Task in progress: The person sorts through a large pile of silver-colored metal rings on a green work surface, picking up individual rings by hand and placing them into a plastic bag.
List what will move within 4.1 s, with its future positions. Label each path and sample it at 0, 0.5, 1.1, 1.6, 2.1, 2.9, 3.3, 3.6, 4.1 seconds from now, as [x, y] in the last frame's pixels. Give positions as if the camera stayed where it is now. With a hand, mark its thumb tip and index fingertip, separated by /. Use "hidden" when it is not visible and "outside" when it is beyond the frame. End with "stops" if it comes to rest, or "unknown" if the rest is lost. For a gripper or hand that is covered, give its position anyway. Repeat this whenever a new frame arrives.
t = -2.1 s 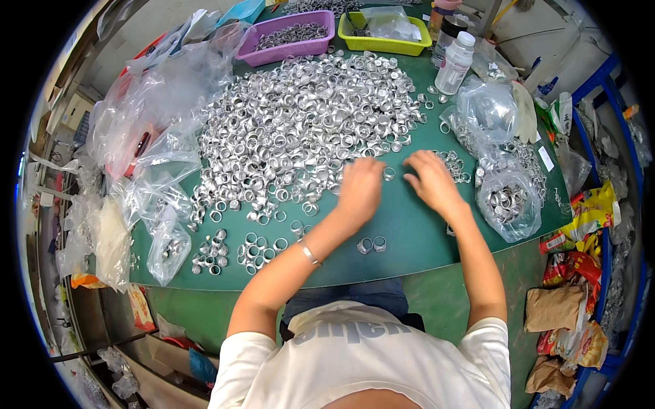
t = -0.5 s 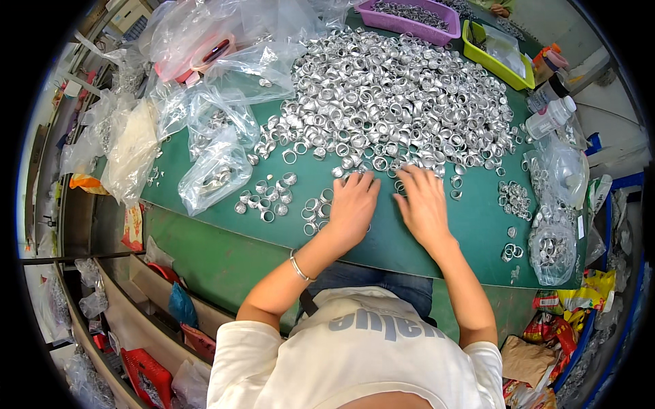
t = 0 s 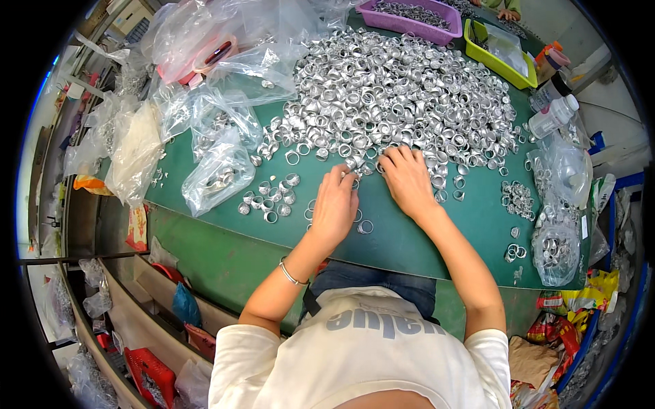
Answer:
left hand: [354, 190]/[357, 174] [357, 186]/[360, 175] [364, 177]/[360, 172] [368, 188]/[364, 184] [495, 202]/[494, 192] [414, 186]/[421, 167] [406, 186]/[415, 172] [406, 173]/[411, 158] [408, 170]/[410, 157]
right hand: [388, 175]/[384, 164] [391, 172]/[392, 166] [391, 176]/[392, 168] [398, 173]/[399, 167] [516, 196]/[522, 190] [454, 192]/[460, 178] [443, 182]/[445, 176] [450, 182]/[449, 173] [436, 173]/[435, 165]

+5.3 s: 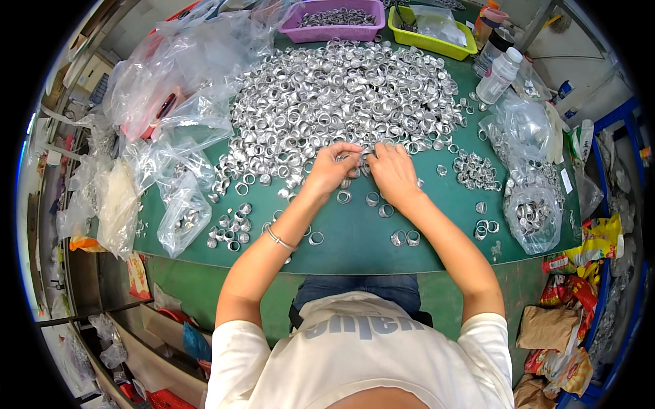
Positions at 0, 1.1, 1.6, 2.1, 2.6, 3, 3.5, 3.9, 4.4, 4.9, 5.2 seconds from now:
silver signet ring: hidden hidden [408, 167] [424, 200] [456, 212] [476, 219] stops
silver signet ring: hidden hidden [392, 165] [410, 195] [387, 200] [351, 206] [344, 196] stops
left hand: [358, 156]/[362, 150] [381, 168]/[394, 153] [385, 173]/[393, 159] [399, 184]/[407, 198] [380, 208]/[388, 191] [354, 213]/[351, 197] [357, 220]/[353, 205] [358, 219]/[356, 200] [372, 219]/[374, 210] [375, 225]/[383, 209] [357, 222]/[360, 206]
right hand: [375, 167]/[373, 162] [418, 177]/[423, 169] [402, 175]/[408, 163] [414, 208]/[419, 188] [464, 222]/[464, 213] [412, 203]/[417, 190] [398, 205]/[401, 198] [402, 203]/[405, 195] [388, 220]/[389, 213] [395, 220]/[397, 212] [408, 242]/[417, 220]

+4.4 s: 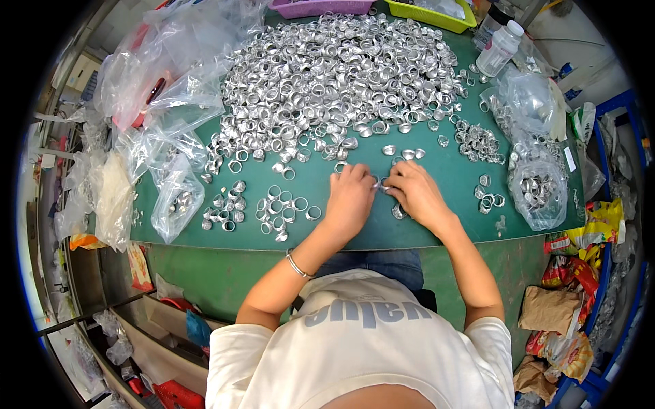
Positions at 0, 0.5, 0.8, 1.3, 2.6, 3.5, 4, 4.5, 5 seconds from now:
round-faced silver ring: hidden hidden hidden hidden hidden hidden hidden [332, 172] [332, 190]
left hand: [371, 192]/[373, 183] [374, 198]/[382, 182] [356, 195]/[358, 179] [363, 212]/[363, 201] [254, 194]/[250, 183] [304, 192]/[299, 172] [339, 199]/[333, 174] [342, 196]/[337, 178] [352, 203]/[347, 180]
right hand: [388, 193]/[389, 186] [395, 192]/[397, 185] [410, 215]/[419, 192] [398, 218]/[402, 207] [313, 157]/[310, 150] [356, 172]/[355, 167] [363, 149]/[361, 137] [360, 166]/[354, 173] [357, 180]/[354, 190]

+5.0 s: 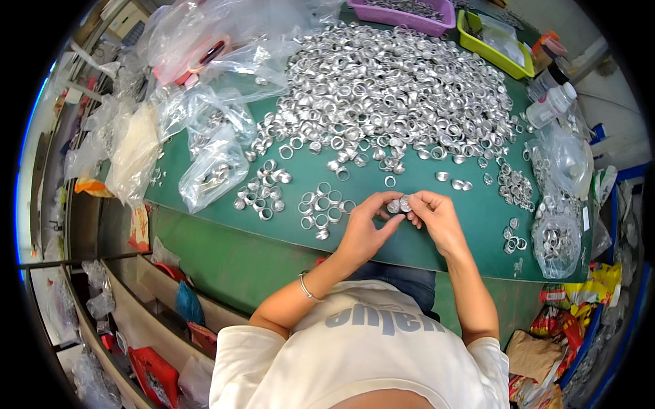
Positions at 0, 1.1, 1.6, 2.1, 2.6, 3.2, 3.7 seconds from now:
round-faced silver ring: [393, 207] [424, 221] [397, 205] [408, 202] [395, 205] [402, 212] [403, 210]
round-faced silver ring: [405, 203] [508, 216] stops
left hand: [397, 217]/[398, 194] [415, 230]/[421, 211] [398, 213]/[404, 197] [406, 210]/[406, 201] [398, 214]/[405, 198] [396, 204]/[403, 199] [398, 208]/[402, 199]
right hand: [409, 197]/[402, 206] [466, 234]/[473, 222] [428, 222]/[432, 201] [426, 224]/[429, 207] [427, 229]/[431, 212] [421, 224]/[423, 211] [421, 223]/[426, 209]

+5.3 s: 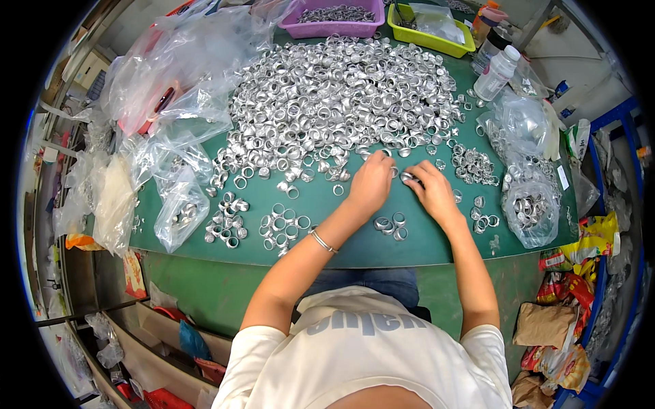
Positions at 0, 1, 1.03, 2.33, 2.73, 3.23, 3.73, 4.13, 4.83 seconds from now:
round-faced silver ring: [456, 196] [456, 196] [456, 196] [456, 196] [456, 196] [473, 210] hidden hidden hidden
silver signet ring: [393, 172] [391, 196] [391, 196] [388, 198] [444, 195] hidden hidden hidden hidden
silver signet ring: [407, 177] [404, 208] [403, 208] hidden hidden hidden hidden hidden hidden
left hand: [389, 174]/[392, 163] [391, 195]/[398, 194] [390, 196]/[397, 194] [386, 194]/[392, 192] [440, 192]/[438, 185] [461, 217]/[468, 203] [439, 183]/[444, 164] [439, 173]/[443, 160] [401, 223]/[402, 193]
right hand: [407, 183]/[408, 173] [411, 194]/[401, 194] [409, 195]/[400, 195] [403, 198]/[398, 199] [488, 198]/[484, 198] [498, 163]/[499, 154] [499, 165]/[498, 161] [569, 210]/[567, 207] [523, 229]/[525, 223]

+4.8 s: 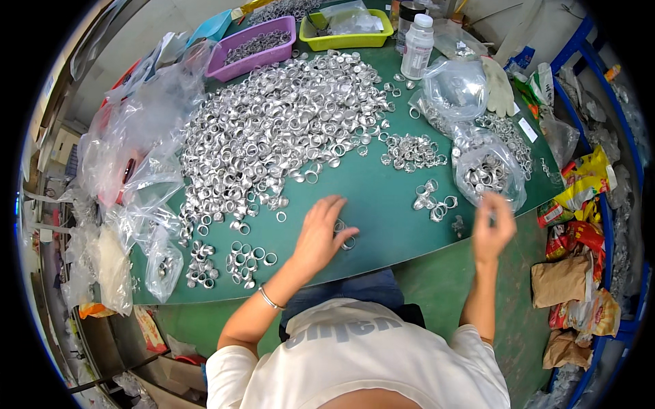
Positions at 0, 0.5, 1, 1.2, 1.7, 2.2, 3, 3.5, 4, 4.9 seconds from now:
handful of silver rings: [433, 201] [429, 199] [406, 208] [403, 219] [400, 266] [410, 282] [489, 173] hidden hidden hidden
round-faced silver ring: hidden hidden hidden hidden hidden hidden [515, 185] [498, 213] [432, 230] hidden
left hand: [352, 230]/[344, 201] [354, 244]/[353, 224] [396, 287]/[404, 272] [406, 281]/[418, 285] [400, 249]/[424, 252] [415, 266]/[423, 272] [493, 178]/[484, 151] [471, 226]/[475, 201] [426, 243]/[434, 220] [275, 182]/[273, 170]
right hand: [484, 200]/[485, 194] [414, 215]/[437, 176] [396, 225]/[397, 204] [394, 230]/[396, 215] [389, 280]/[393, 268] [434, 273]/[438, 263] [515, 189]/[525, 183] [503, 215]/[496, 212] [438, 228]/[430, 229] [349, 252]/[344, 213]

